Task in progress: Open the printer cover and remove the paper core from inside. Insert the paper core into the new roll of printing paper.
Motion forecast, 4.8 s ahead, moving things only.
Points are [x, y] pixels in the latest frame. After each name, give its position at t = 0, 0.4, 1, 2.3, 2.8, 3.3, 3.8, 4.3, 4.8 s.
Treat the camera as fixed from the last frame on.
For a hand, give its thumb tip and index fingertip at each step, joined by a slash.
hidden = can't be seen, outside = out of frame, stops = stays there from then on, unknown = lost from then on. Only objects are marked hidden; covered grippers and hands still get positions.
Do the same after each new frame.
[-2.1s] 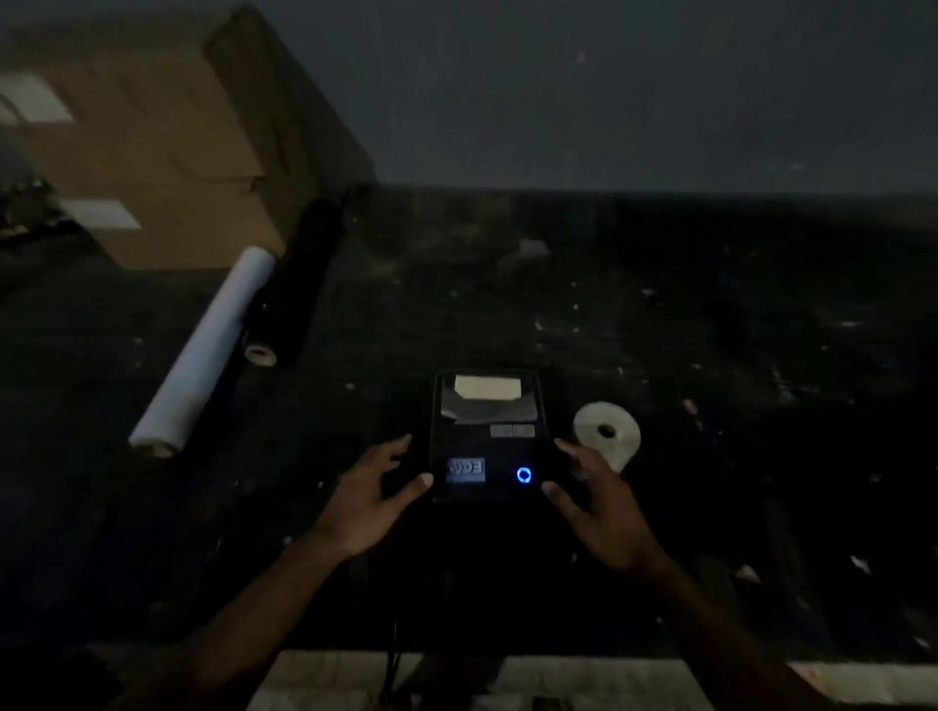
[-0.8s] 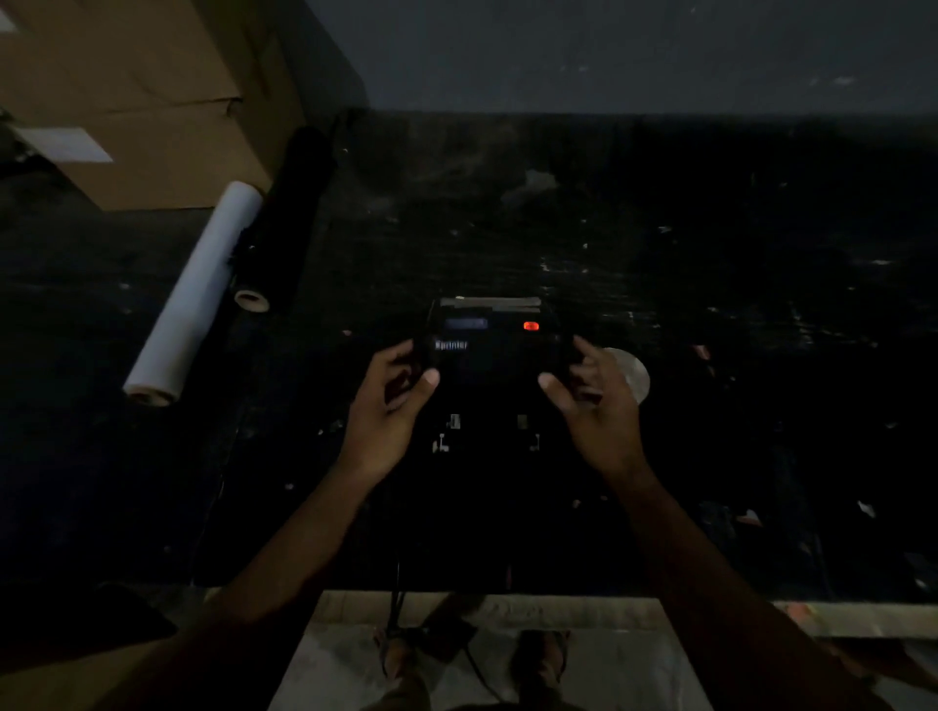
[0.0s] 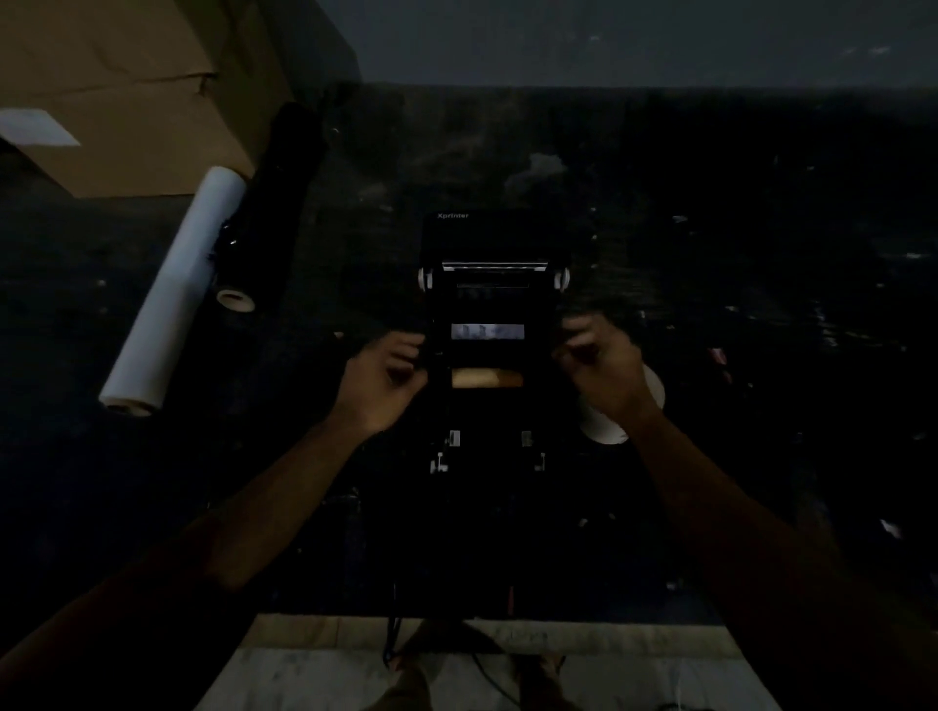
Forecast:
brown cardboard core: [487, 378] [486, 377] [509, 413] [610, 476] [630, 465] [643, 512] stops
black plastic spindle: hidden hidden hidden [664, 499] [727, 520] hidden hidden hidden hidden
small orange sticker: hidden hidden hidden [645, 437] [645, 437] [645, 437] [648, 431] [651, 424] [655, 416]
left hand: [424, 377]/[427, 344] [450, 395]/[445, 368] [465, 411]/[461, 408] [585, 459]/[579, 458] [599, 438]/[592, 439] [643, 481]/[623, 480] [659, 435]/[627, 390] [655, 434]/[628, 398] [642, 401]/[620, 407]
right hand: [557, 358]/[562, 334] [527, 392]/[531, 375] [562, 420]/[569, 414] [691, 494]/[690, 495] [770, 559]/[775, 548] [715, 524]/[728, 512] [707, 526]/[717, 516] [706, 525]/[718, 513] [715, 451]/[727, 430]

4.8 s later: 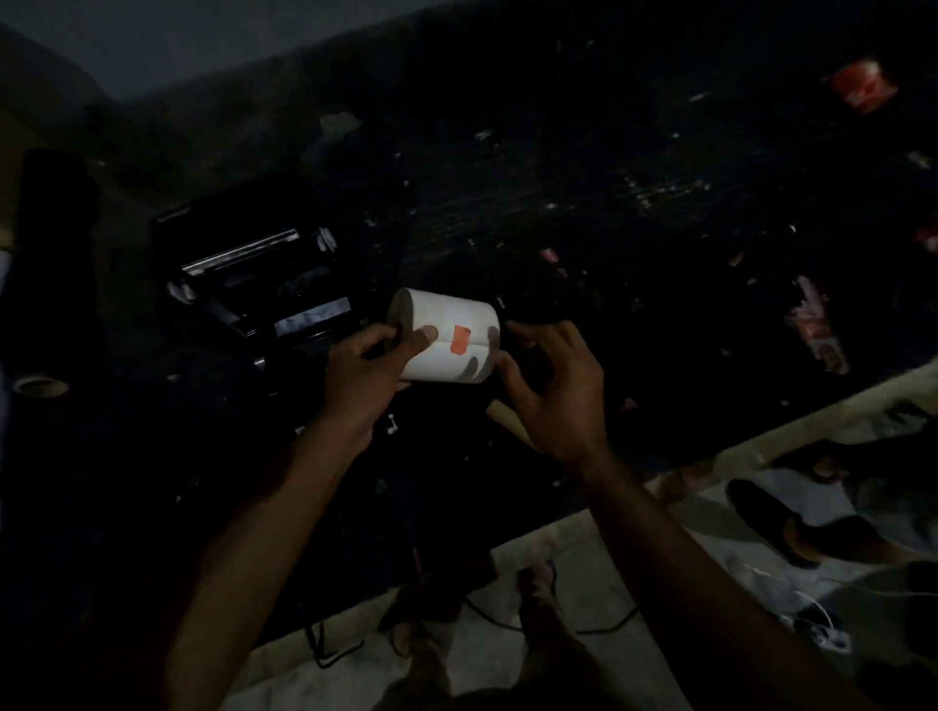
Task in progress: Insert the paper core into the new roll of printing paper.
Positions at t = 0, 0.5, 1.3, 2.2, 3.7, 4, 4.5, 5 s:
white printing paper roll: [446, 337] [401, 373] [353, 413] [317, 422] [305, 444] [305, 449] [307, 463] [314, 453]
black plastic spindle: hidden hidden hidden [446, 384] [392, 420] [360, 436] [365, 447] [370, 437]
small orange sticker: [460, 340] [423, 374] hidden [518, 429] stops
left hand: [432, 331]/[423, 344] [383, 375]/[376, 381] [307, 421]/[313, 434] [261, 444]/[284, 433] [245, 462]/[263, 445] [244, 473]/[272, 454] [244, 479]/[279, 466] [247, 492]/[294, 454]
right hand: [504, 353]/[515, 327] [428, 377]/[435, 367] [514, 430]/[525, 438] [487, 414]/[491, 393] [425, 414]/[416, 389] [372, 446]/[371, 423] [556, 431]/[560, 411] [555, 432]/[562, 420]

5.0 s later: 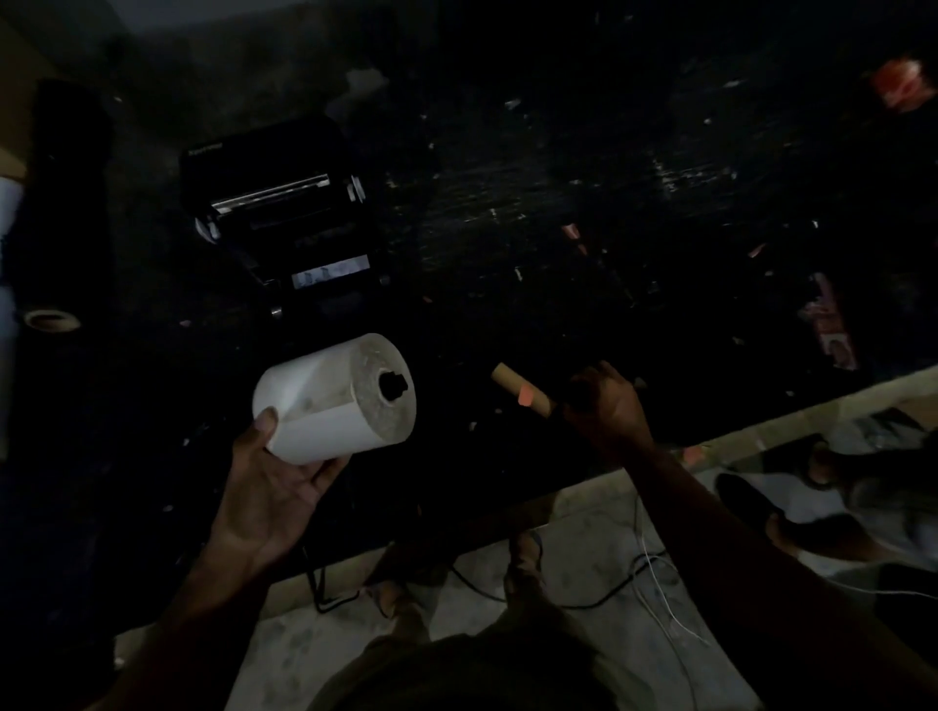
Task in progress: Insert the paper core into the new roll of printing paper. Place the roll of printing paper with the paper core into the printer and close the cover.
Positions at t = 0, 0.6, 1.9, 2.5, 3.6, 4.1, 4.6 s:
white printing paper roll: [334, 399] [327, 390] [468, 339] [602, 293] [530, 354] [500, 349] [495, 356]
black plastic spindle: [393, 386] [385, 374] [395, 335] [563, 265] [491, 329] [456, 325] [444, 330]
black roll guide disc: [577, 396] [482, 394] hidden hidden hidden hidden hidden
black roll guide disc: hidden hidden hidden hidden [426, 314] [419, 342] [439, 333]
left hand: [275, 424]/[316, 397] [269, 410]/[308, 388] [441, 326]/[413, 325] [480, 370]/[475, 339] [447, 329]/[430, 293] [423, 350]/[424, 305] [411, 391]/[427, 339]
right hand: [563, 404]/[570, 395] [449, 406]/[451, 349] [501, 335]/[493, 346] [660, 306]/[623, 298] [587, 359]/[546, 351] [549, 353]/[509, 348] [543, 354]/[507, 351]

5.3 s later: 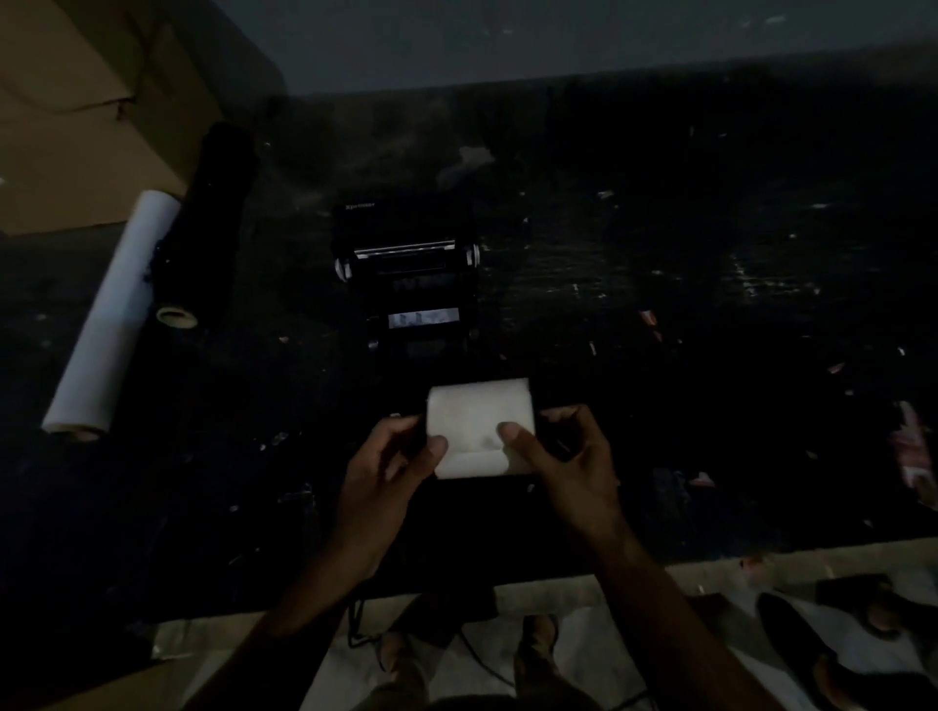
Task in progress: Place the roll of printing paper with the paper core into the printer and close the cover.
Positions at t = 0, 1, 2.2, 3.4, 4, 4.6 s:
white printing paper roll: [481, 428] [429, 355] [426, 360] [429, 368] stops
left hand: [440, 439]/[433, 421] [401, 370]/[382, 353] [389, 387]/[389, 386] [402, 410]/[395, 406] [401, 410]/[393, 407] [409, 449]/[414, 442]
right hand: [506, 431]/[534, 426] [443, 360]/[460, 343] [459, 372]/[463, 375] [452, 397]/[460, 393] [443, 443]/[443, 422] [447, 447]/[454, 448]

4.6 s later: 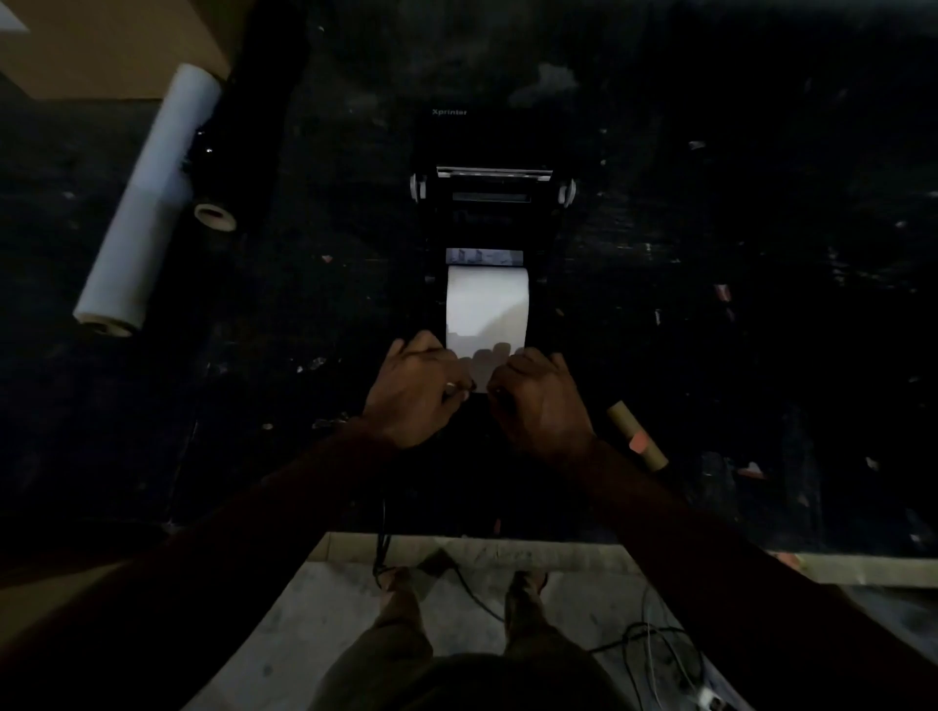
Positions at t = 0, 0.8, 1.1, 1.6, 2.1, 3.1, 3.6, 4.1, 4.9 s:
black printer cover: [492, 173] [492, 173] [492, 173] [494, 182] [490, 306] [486, 326] stops
white printing paper roll: [487, 314] [487, 312] [481, 443] stops
left hand: [461, 397]/[465, 390] [460, 440]/[467, 439] [429, 316]/[434, 301] [430, 148]/[419, 151] [429, 371]/[412, 321] [435, 400]/[412, 346] stops
right hand: [501, 401]/[507, 403] [515, 444]/[518, 438] [534, 353]/[536, 344] [556, 132]/[580, 188] [539, 381]/[572, 332] [535, 406]/[564, 362] stops

